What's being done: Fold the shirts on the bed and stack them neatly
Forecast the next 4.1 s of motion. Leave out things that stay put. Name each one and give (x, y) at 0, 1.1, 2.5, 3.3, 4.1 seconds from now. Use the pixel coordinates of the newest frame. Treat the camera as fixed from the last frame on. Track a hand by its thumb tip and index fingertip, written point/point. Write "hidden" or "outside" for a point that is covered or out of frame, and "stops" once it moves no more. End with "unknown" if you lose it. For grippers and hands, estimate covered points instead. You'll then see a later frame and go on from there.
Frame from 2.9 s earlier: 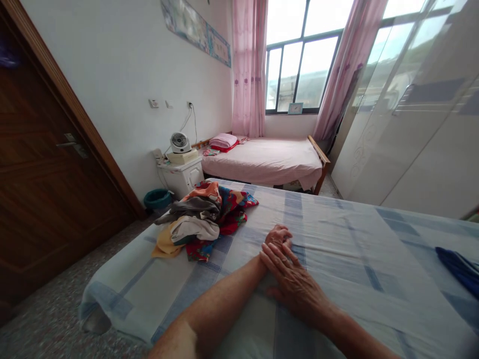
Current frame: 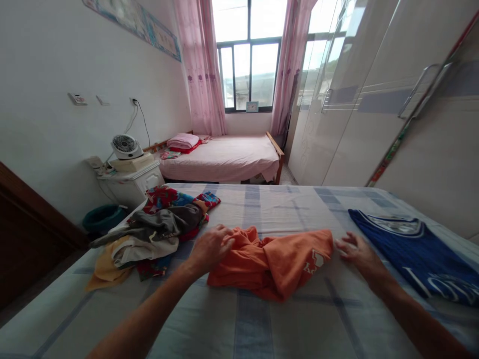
orange T-shirt: (271, 262) (279, 255) (277, 240) (274, 261) (274, 261)
left hand: (231, 239)/(233, 238) (206, 241)/(205, 241) (230, 242)/(229, 250) (218, 217)/(219, 218) (216, 203)/(218, 206)
right hand: (336, 239)/(337, 235) (358, 245)/(354, 242) (380, 247)/(376, 252) (316, 219)/(312, 216) (321, 203)/(320, 205)

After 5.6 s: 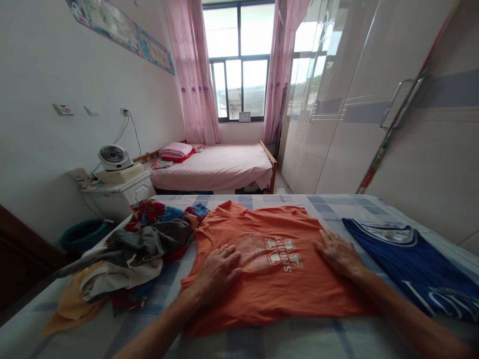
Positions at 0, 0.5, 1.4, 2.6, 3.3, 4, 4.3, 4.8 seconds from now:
orange T-shirt: (268, 259) (265, 259) (264, 261) (266, 260) (265, 224) (268, 240) (267, 240) (267, 250)
left hand: (239, 266)/(241, 252) (229, 246)/(227, 232) (206, 232)/(199, 234) (206, 226)/(202, 234) (200, 186)/(201, 182) (207, 258)/(209, 247) (201, 263)/(208, 248) (209, 279)/(214, 267)
right hand: (312, 242)/(314, 230) (282, 219)/(278, 211) (308, 220)/(316, 221) (306, 220)/(304, 211) (321, 188)/(319, 183) (336, 244)/(333, 239) (339, 240)/(334, 232) (342, 249)/(335, 241)

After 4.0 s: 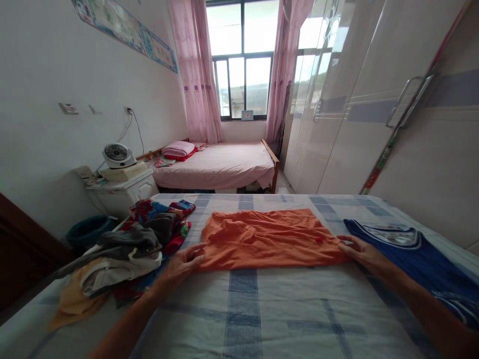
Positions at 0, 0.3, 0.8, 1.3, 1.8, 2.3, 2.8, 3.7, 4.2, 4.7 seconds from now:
orange T-shirt: (268, 240) (267, 241) (267, 250) (263, 250) (265, 249) (269, 251) (266, 250) (267, 244) (267, 248) (265, 250)
left hand: (207, 258)/(209, 246) (201, 262)/(208, 248) (209, 278)/(214, 266) (221, 255)/(220, 247) (219, 254)/(222, 248) (203, 249)/(208, 244) (216, 254)/(218, 247) (244, 274)/(249, 254) (214, 228)/(217, 224) (215, 219)/(220, 217)
right hand: (338, 246)/(335, 241) (340, 242)/(336, 234) (343, 251)/(336, 243) (335, 246)/(330, 243) (339, 247)/(339, 250) (364, 240)/(363, 243) (334, 240)/(333, 236) (279, 273)/(269, 249) (315, 223)/(307, 221) (311, 209)/(307, 210)

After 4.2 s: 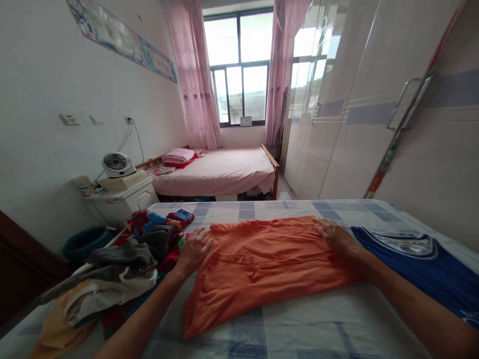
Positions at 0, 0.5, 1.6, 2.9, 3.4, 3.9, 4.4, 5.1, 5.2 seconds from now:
orange T-shirt: (271, 261) (268, 264) (276, 275) (267, 274) stops
left hand: (213, 241)/(216, 236) (214, 231)/(219, 229) (227, 272)/(234, 263) (197, 276)/(211, 268) (196, 267)/(202, 263) (202, 274)/(210, 270) (203, 268)/(214, 263) (215, 272)/(215, 257) (205, 270)/(203, 259)
right hand: (320, 231)/(312, 229) (316, 217)/(312, 218) (266, 262)/(259, 251) (321, 253)/(318, 255) (321, 252)/(318, 252) (326, 255)/(320, 253) (310, 256)/(301, 247) (310, 260)/(303, 243) (295, 265)/(289, 244)

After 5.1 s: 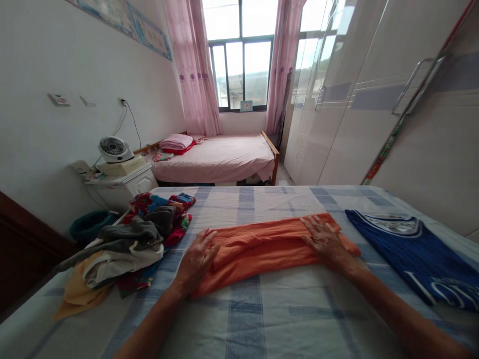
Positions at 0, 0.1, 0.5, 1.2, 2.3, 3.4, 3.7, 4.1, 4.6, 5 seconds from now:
orange T-shirt: (266, 248) (265, 248) (270, 246) (295, 237) (306, 240) (268, 258) (268, 252) (267, 255) (269, 247) (268, 240)
left hand: (217, 246)/(216, 234) (207, 244)/(205, 236) unknown
right hand: (304, 236)/(298, 222) (290, 241)/(285, 223) (257, 267)/(249, 244) (335, 217)/(322, 217) (333, 229)/(331, 222) (261, 231)/(255, 218) (270, 229)/(269, 219) (267, 239)/(269, 223) (292, 235)/(288, 229) (283, 293)/(283, 312)

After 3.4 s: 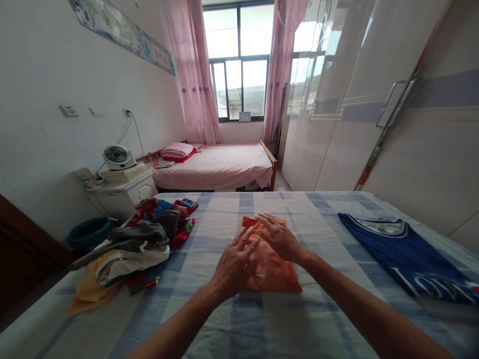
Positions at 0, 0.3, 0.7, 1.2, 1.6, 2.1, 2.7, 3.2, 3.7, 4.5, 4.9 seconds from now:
orange T-shirt: (268, 259) (268, 255) (265, 258) (266, 249) (264, 241) (269, 241) (414, 187) (417, 272) stops
dark gray T-shirt: (136, 237) (136, 237) (136, 237) (136, 237) (136, 237) (136, 237) (136, 237) (136, 237) (136, 237) (134, 219) (246, 260)
left hand: (254, 262)/(258, 242) (264, 281)/(252, 248) (260, 240)/(256, 226) (267, 287)/(279, 263) (255, 262)/(263, 250) (252, 255)/(259, 247) (249, 250)/(255, 252) (250, 250)/(257, 256) (225, 238)/(231, 234) (171, 208)/(173, 206) (221, 245)/(223, 243)
right hand: (261, 231)/(255, 220) (269, 232)/(268, 222) (266, 240)/(268, 226) (289, 236)/(286, 231) (282, 285)/(283, 304) (280, 249)/(279, 247) (422, 198)/(427, 197) unknown

